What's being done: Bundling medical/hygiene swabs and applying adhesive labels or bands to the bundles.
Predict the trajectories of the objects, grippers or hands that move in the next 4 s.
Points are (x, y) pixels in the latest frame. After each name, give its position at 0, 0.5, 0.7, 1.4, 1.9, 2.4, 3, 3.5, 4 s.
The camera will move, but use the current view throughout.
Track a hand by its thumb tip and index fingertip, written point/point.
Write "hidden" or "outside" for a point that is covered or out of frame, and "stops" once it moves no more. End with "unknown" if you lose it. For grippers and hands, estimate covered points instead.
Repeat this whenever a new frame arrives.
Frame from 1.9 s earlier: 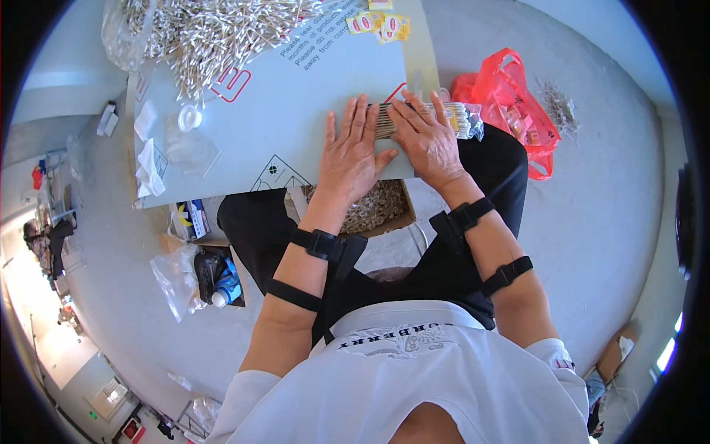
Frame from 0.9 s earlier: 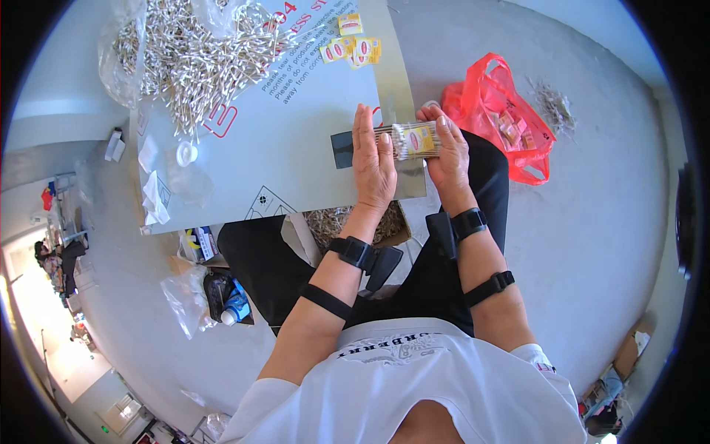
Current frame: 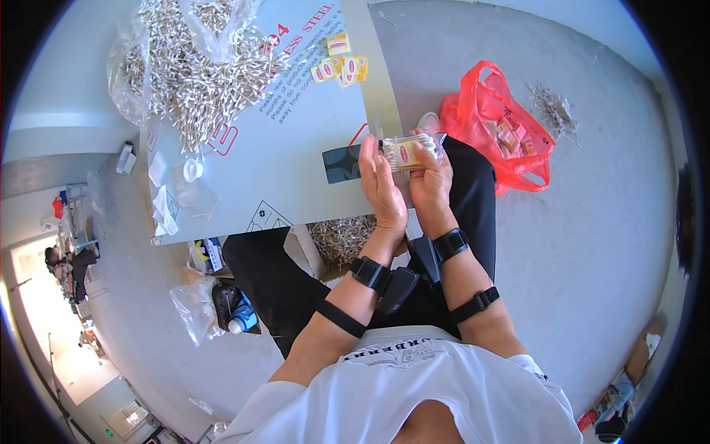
clear swab packet with yellow label: (412, 152) (425, 148) stops
bundle of cotton swabs: (409, 152) (425, 148) stops
left hand: (377, 155)/(366, 133) (378, 147)/(378, 132) (375, 149)/(375, 140) (359, 135)/(373, 134) (363, 145)/(381, 145) (373, 136)/(386, 145) (367, 136)/(381, 135) (379, 137)/(383, 130) (380, 143)/(381, 132)
right hand: (416, 144)/(423, 131) (410, 144)/(419, 128) (414, 143)/(422, 128) (413, 145)/(425, 128) (421, 139)/(427, 125) (419, 141)/(427, 126) (428, 131)/(429, 123) (415, 143)/(426, 127) (418, 144)/(427, 127)

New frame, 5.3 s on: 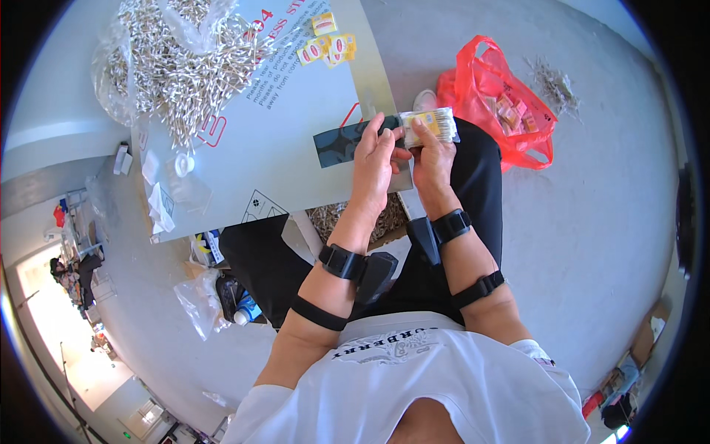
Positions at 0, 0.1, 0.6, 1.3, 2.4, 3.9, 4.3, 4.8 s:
clear swab packet with yellow label: (428, 127) (425, 127) (424, 129) (423, 146) (362, 156) (351, 158) stops
bundle of cotton swabs: (428, 127) (425, 127) (424, 129) (425, 148) (362, 156) (351, 160) stops
left hand: (386, 128)/(380, 117) (382, 129)/(376, 120) (386, 128)/(382, 118) (398, 154)/(410, 132) (352, 160)/(347, 157) (343, 166)/(347, 151) (349, 174)/(359, 153) (350, 173)/(355, 158)
right hand: (415, 118)/(421, 115) (414, 119)/(419, 118) (412, 123)/(416, 120) (421, 127)/(423, 135) (378, 162)/(372, 151) (372, 161)/(360, 153) (368, 159)/(366, 151) (369, 161)/(366, 155)

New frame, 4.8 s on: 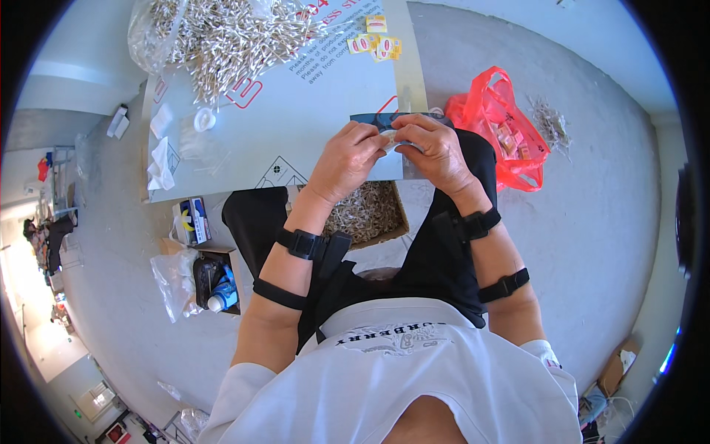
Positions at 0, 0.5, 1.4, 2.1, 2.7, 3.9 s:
clear swab packet with yellow label: (389, 140) (381, 148) (367, 145) (373, 146) stops
bundle of cotton swabs: (389, 141) (381, 148) hidden (373, 146) (376, 146) hidden
left hand: (381, 154)/(391, 140) (373, 145)/(373, 141) (364, 157)/(368, 151) (361, 142)/(354, 129) (359, 136)/(360, 129) (374, 154)/(373, 138)
right hand: (402, 146)/(402, 138) (397, 151)/(399, 145) (380, 147)/(385, 141) (383, 138)/(386, 135) (382, 137)/(385, 135) (375, 135)/(385, 136)

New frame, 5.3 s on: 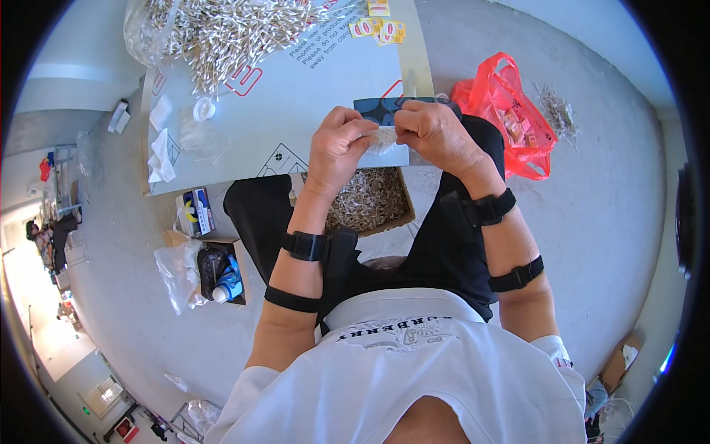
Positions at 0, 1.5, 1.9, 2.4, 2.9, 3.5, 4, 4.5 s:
clear swab packet with yellow label: (383, 139) (375, 165) (382, 149) (384, 122) (378, 138) (379, 140) (372, 138) (386, 138)
bundle of cotton swabs: (383, 141) (376, 175) (382, 154) hidden hidden hidden hidden (386, 138)
left hand: (368, 134)/(372, 125) (367, 174)/(358, 173) (369, 131)/(361, 137) (372, 132)/(370, 130) (372, 143)/(369, 136) (367, 131)/(368, 127) (363, 134)/(362, 131) (363, 139)/(361, 136)
right hand: (401, 137)/(407, 130) (387, 167)/(394, 161) (391, 134)/(393, 132) (388, 127)/(390, 124) (385, 135)/(388, 131) (380, 131)/(385, 129) (380, 132)/(384, 131) (405, 132)/(406, 123)

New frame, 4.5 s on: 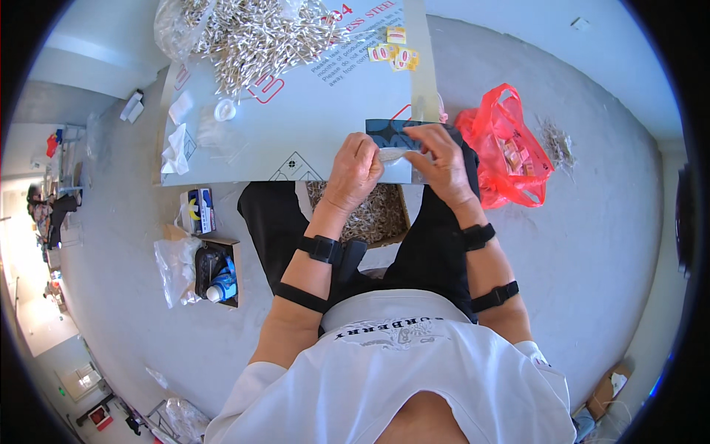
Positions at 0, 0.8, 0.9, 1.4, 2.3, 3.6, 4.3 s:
clear swab packet with yellow label: (393, 157) (391, 147) (388, 147) (386, 152) (401, 159) (388, 181) (393, 176)
bundle of cotton swabs: (393, 157) (391, 148) (388, 147) (393, 151) (401, 159) (388, 181) (393, 176)
left hand: (372, 156)/(371, 152) (362, 147)/(360, 132) (377, 148)/(376, 132) (386, 152)/(383, 145) (388, 166)/(401, 151) (418, 199)/(405, 163) (404, 196)/(394, 163)
right hand: (411, 152)/(413, 144) (409, 139)/(414, 140) (406, 140)/(410, 141) (395, 153)/(396, 144) (425, 141)/(410, 159) (390, 192)/(387, 163) (390, 187)/(388, 160)

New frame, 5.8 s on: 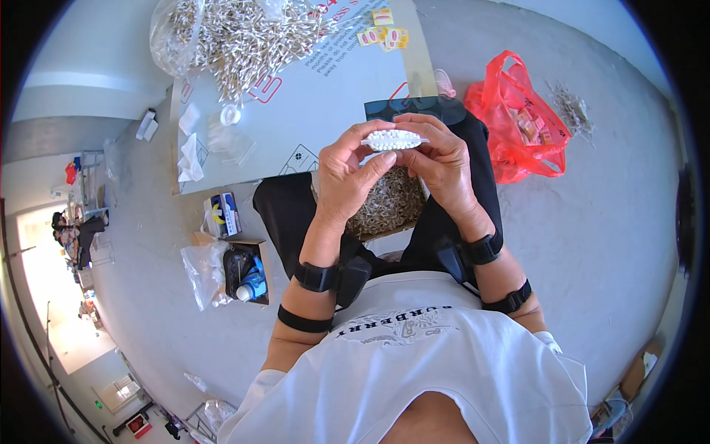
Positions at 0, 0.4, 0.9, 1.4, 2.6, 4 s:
clear swab packet with yellow label: (393, 141) (390, 151) (392, 154) (410, 144) hidden (362, 181)
bundle of cotton swabs: (393, 141) (390, 151) (392, 154) hidden hidden (362, 181)
left hand: (392, 153)/(390, 128) (393, 156)/(393, 134) (392, 154)/(396, 140) (401, 140)/(405, 137) (412, 139)/(402, 136) (354, 211)/(351, 210)
right hand: (396, 157)/(392, 126) (400, 158)/(393, 127) (400, 162)/(394, 129) (418, 141)/(406, 134) (410, 128)/(409, 129) (452, 163)/(433, 186)

